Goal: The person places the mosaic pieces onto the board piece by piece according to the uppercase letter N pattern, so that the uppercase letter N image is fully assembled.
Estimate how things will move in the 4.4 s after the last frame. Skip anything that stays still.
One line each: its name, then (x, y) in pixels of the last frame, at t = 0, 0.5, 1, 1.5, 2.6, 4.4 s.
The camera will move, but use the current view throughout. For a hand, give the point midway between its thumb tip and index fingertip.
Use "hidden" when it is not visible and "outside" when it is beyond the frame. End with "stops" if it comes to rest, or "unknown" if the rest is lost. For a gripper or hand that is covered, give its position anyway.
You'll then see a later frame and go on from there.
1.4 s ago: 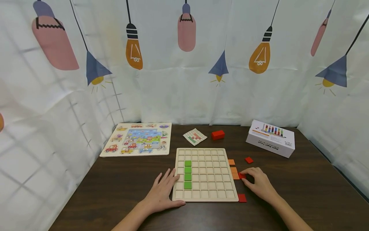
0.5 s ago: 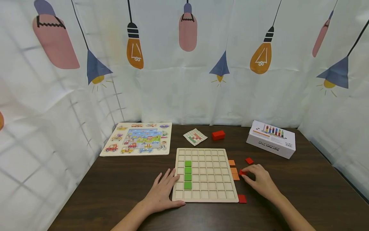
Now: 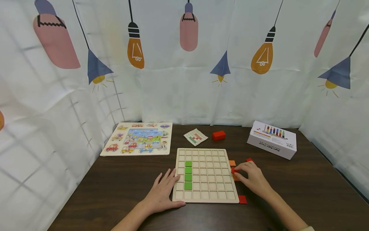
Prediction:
red square tile: (234, 170) (221, 167) (210, 166) (201, 167) (195, 171) (196, 171)
right hand: (230, 175) (217, 172) (205, 171) (196, 172) (190, 175) (216, 178)

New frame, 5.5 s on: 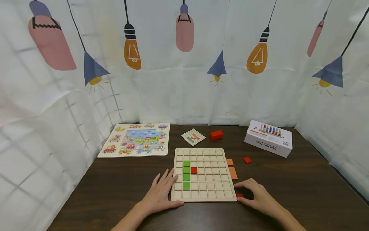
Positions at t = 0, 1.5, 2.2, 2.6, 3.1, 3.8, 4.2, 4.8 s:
red square tile: (240, 196) (239, 189) (230, 179) (221, 174) (212, 173) (204, 174) (202, 176) (202, 177)
right hand: (231, 195) (233, 194) (224, 184) (215, 179) (205, 178) (197, 180) (196, 182) (195, 182)

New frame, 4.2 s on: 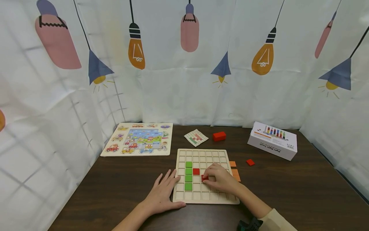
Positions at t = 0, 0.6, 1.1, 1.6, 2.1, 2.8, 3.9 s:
right hand: (198, 183) (198, 184) (197, 184) (200, 181) (214, 171) (238, 160) (246, 163)

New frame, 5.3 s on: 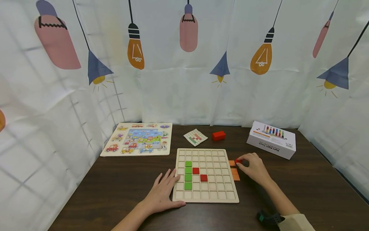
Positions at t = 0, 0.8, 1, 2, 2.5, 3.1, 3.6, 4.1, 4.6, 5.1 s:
red square tile: (238, 161) (220, 174) (218, 179) (212, 186) stops
right hand: (233, 165) (215, 179) (212, 183) (207, 192) (207, 192) (207, 191) (214, 181) (224, 169) (229, 165) (228, 165)

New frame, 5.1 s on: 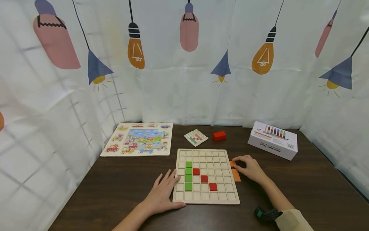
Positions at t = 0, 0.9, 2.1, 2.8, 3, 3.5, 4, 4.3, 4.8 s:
orange square tile: (233, 164) (234, 162) (219, 169) (213, 177) stops
right hand: (229, 165) (230, 166) (215, 173) (209, 182) (208, 183) (207, 184) (208, 184) (208, 183) (215, 178)

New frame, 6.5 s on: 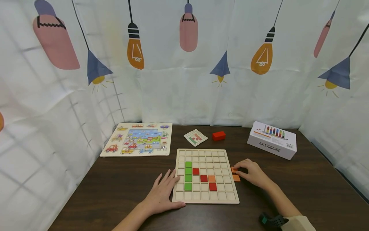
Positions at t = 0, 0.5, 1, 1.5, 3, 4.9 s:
orange square tile: (234, 169) (235, 168) (231, 167) (223, 170) (210, 171) (211, 172)
right hand: (230, 173) (231, 172) (226, 172) (217, 174) (205, 176) (227, 180)

